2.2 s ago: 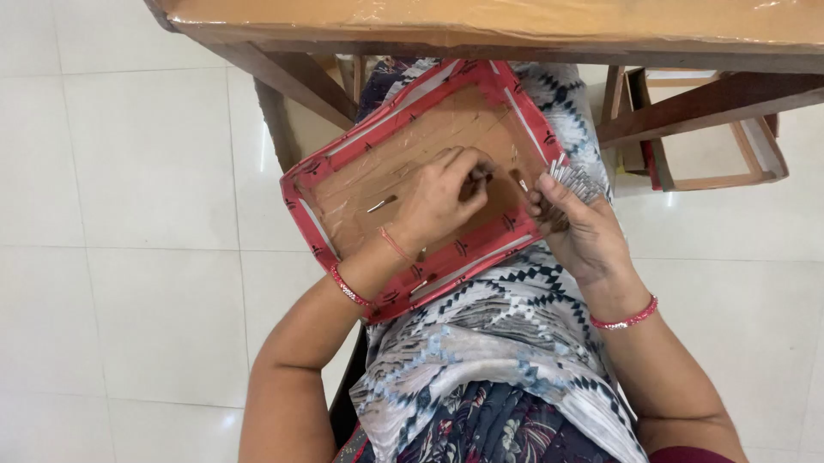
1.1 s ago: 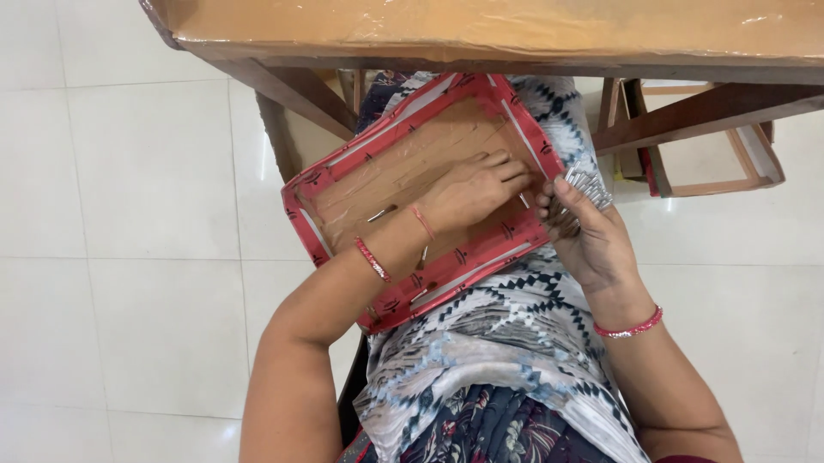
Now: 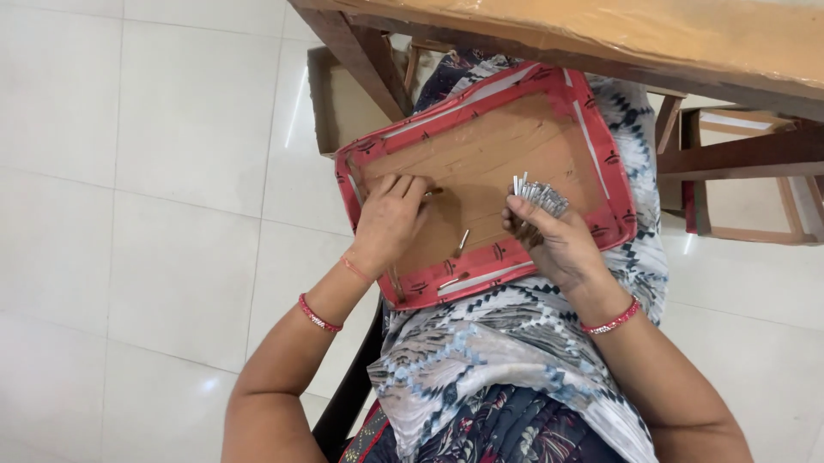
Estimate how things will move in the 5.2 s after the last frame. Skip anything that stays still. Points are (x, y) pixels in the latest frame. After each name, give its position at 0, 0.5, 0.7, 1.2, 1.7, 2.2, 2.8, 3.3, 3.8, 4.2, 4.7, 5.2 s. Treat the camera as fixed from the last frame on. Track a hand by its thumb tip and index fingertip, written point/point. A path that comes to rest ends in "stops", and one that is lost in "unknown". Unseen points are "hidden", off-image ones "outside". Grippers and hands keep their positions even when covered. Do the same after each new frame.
red cardboard tray with brown taped base: (484, 184) (484, 184) (484, 184) (484, 184) (484, 184) (484, 184) (375, 193) (228, 127) (598, 247) outside outside outside
bunch of silver-ferruled brush heads: (536, 206) (515, 203) (521, 200) (535, 196) (522, 211) (508, 224) (549, 194) (558, 185) (563, 224) (579, 214) (603, 200) (632, 182)
left hand: (432, 204)/(432, 186) (473, 215)/(472, 202) (459, 242)/(453, 224) (456, 262)/(465, 242) (499, 237)/(499, 195) (509, 252)/(531, 202) (243, 170)/(248, 154) (155, 154)/(97, 108) unknown
right hand: (520, 201)/(513, 197) (494, 210)/(493, 205) (502, 206)/(498, 197) (521, 185)/(518, 187) (509, 204)/(499, 197) (496, 221)/(484, 206) (527, 193)/(526, 191) (529, 187)/(528, 189) (541, 227)/(544, 224) (524, 240)/(520, 205) (521, 246)/(511, 224) (598, 187)/(597, 178)

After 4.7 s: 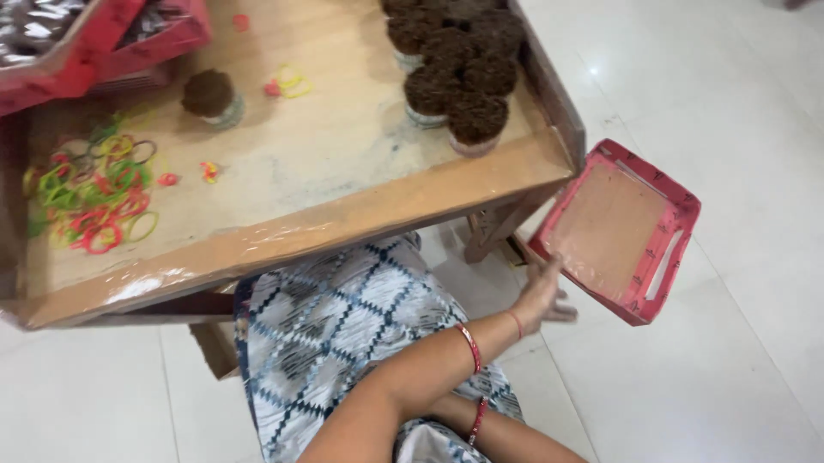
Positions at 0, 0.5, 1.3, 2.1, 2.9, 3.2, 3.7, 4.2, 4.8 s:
red cardboard tray with brown taped base: (615, 231) (469, 254) stops
bunch of silver-ferruled brush heads: (384, 347) (383, 331) outside (118, 26) (434, 234) (436, 240) (391, 212) (401, 225) (295, 361)
red cardboard tray heaped with brush heads: (45, 32) (45, 32) outside outside (312, 213) (317, 204) (262, 181) (216, 175) (216, 175)
pink and white tray partly filled with brush heads: (157, 32) (157, 32) (157, 32) (157, 32) (157, 32) (84, 18) (48, 27) (184, 257) (220, 462)
left hand: (562, 254)/(548, 262) (126, 195)/(139, 169) outside outside (89, 161)/(107, 170) (16, 83)/(73, 92) outside/(6, 102) outside outside
right hand: (375, 400)/(362, 382) (360, 349)/(362, 339) outside (87, 36)/(100, 29) (409, 233)/(409, 227) (411, 235)/(414, 230) (371, 219)/(367, 218) (379, 237)/(376, 239) (275, 374)/(276, 371)

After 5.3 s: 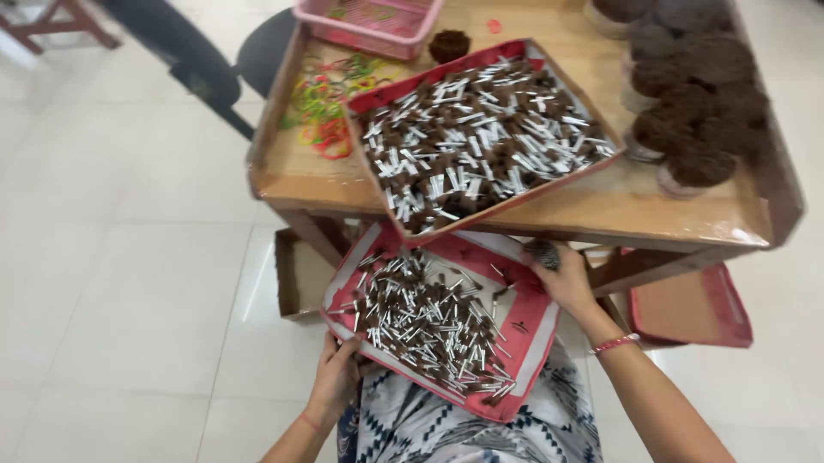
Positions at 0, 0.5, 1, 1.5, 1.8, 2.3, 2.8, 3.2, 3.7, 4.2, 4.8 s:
bunch of silver-ferruled brush heads: (543, 255) (604, 258) (615, 114) (627, 109) (616, 6) outside outside (565, 154) (525, 352) (511, 352) (463, 354)
red cardboard tray heaped with brush heads: (479, 139) (479, 139) (477, 137) (484, 143) (462, 64) outside outside outside hidden hidden hidden
small banded bundle of brown brush heads: (449, 48) (449, 48) (449, 48) (449, 48) (449, 48) (449, 48) (449, 48) (485, 33) (541, 98) hidden hidden
left hand: (356, 340)/(353, 321) (360, 418)/(365, 417) (393, 197)/(368, 162) (371, 210)/(362, 169) (333, 141)/(322, 106) (260, 41)/(264, 23) (369, 24)/(356, 8) (474, 75)/(467, 47) (416, 189)/(415, 178) (332, 328)/(324, 320) (387, 316)/(397, 307)
right hand: (527, 258)/(530, 249) (579, 252)/(587, 242) (602, 113)/(629, 107) (624, 112)/(631, 99) (614, 26)/(630, 13) outside outside (530, 164)/(531, 155) (500, 356)/(506, 343) (495, 343)/(503, 330) (445, 354)/(445, 351)

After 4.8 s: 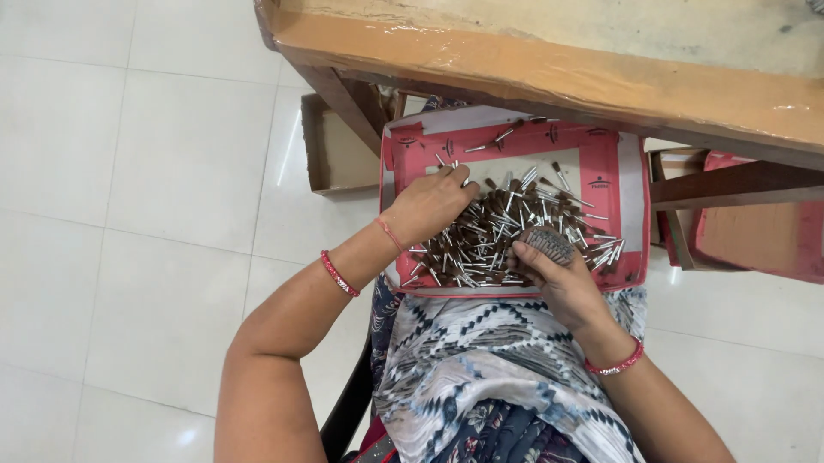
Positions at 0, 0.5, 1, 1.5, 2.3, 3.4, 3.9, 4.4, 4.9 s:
bunch of silver-ferruled brush heads: (543, 250) (510, 248) (530, 216) (511, 233) (522, 224) (513, 263) (585, 249) (542, 245) (568, 242)
left hand: (455, 202)/(466, 193) (477, 258)/(500, 238) (510, 251)/(497, 224) (490, 218)/(494, 201) (496, 245)/(504, 226) (511, 293)/(526, 224) (503, 196)/(501, 182) (521, 253)/(540, 237) (515, 198)/(516, 187)
right hand: (523, 248)/(520, 244) (509, 226)/(493, 228) (525, 206)/(511, 204) (495, 239)/(487, 225) (511, 215)/(502, 214) (493, 266)/(486, 248) (570, 238)/(568, 233) (535, 238)/(524, 237) (557, 231)/(550, 225)

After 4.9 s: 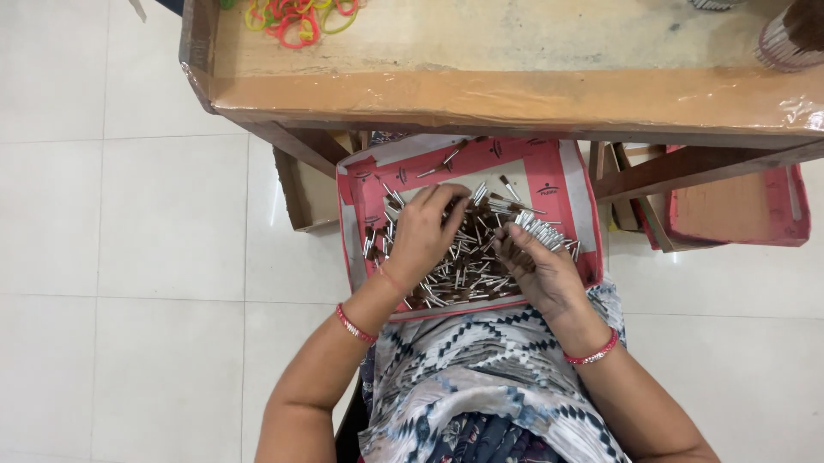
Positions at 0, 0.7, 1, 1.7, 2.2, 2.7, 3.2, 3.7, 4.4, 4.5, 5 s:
bunch of silver-ferruled brush heads: (530, 239) (517, 236) (510, 266) (528, 239) (575, 236) (570, 239) (522, 237) (509, 239) (509, 240) (507, 242) (500, 261)
left hand: (468, 206)/(468, 195) (495, 256)/(499, 202) (504, 298)/(530, 239) (500, 246)/(511, 214) (475, 220)/(492, 210) (468, 239)/(481, 231) (494, 250)/(490, 233) (466, 236)/(480, 224) (474, 240)/(479, 226) (479, 246)/(484, 217) (497, 296)/(516, 235)
right hand: (517, 231)/(512, 226) (502, 238)/(499, 224) (498, 266)/(491, 256) (513, 236)/(509, 224) (560, 229)/(555, 225) (554, 236)/(550, 227) (503, 231)/(500, 222) (490, 243)/(486, 230) (490, 247)/(484, 233) (489, 249)/(482, 234) (483, 268)/(475, 242)

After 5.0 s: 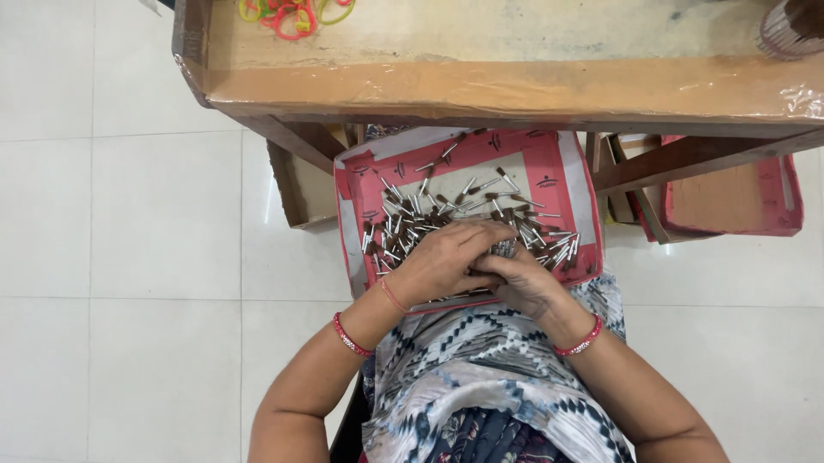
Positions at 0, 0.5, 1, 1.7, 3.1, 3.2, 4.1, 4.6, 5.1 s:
bunch of silver-ferruled brush heads: (497, 253) (586, 234) (535, 234) (522, 238) (524, 225) (528, 224) (513, 238) (502, 270) (550, 225)
left hand: (494, 289)/(513, 227) (499, 220)/(518, 204) (499, 231)/(498, 219) (489, 217)/(493, 204) (501, 250)/(505, 231) (504, 259)/(502, 238) (497, 251)/(496, 207) (504, 294)/(520, 243) (430, 189)/(429, 171)
right hand: (480, 261)/(472, 235) (566, 227)/(565, 220) (518, 235)/(517, 225) (509, 231)/(504, 221) (515, 220)/(505, 220) (518, 217)/(503, 215) (501, 245)/(494, 227) (489, 266)/(480, 245) (524, 223)/(529, 214)

